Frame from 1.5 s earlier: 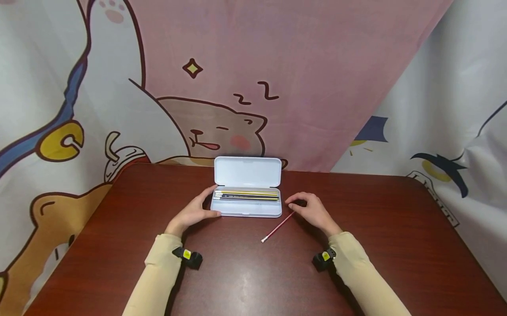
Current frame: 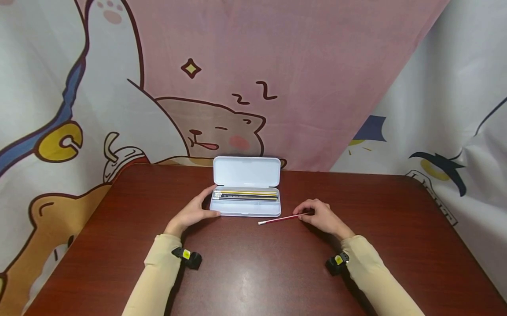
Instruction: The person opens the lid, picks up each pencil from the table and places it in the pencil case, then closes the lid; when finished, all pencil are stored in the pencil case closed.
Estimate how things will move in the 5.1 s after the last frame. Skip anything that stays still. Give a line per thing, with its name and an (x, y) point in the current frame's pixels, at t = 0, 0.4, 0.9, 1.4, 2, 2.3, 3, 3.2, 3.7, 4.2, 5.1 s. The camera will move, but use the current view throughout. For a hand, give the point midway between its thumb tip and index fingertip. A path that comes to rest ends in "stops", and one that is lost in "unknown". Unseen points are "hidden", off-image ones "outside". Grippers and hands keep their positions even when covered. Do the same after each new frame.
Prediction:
red pencil with white eraser: (284, 218) (283, 219) (277, 213) (268, 207) (254, 201) (249, 199) (244, 198) stops
right hand: (302, 217) (299, 217) (293, 213) (285, 207) (273, 201) (269, 197) (264, 196) (266, 195) (277, 192) (284, 175) (283, 174)

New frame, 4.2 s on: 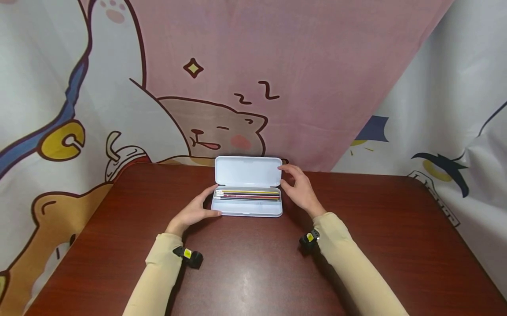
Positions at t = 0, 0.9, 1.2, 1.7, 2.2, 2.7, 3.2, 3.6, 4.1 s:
left hand: (225, 199) (225, 199) (224, 200) (216, 193) (217, 194) (218, 204) stops
right hand: (286, 175) (284, 173) (285, 178) (287, 187) (288, 198) (287, 206) (284, 207) stops

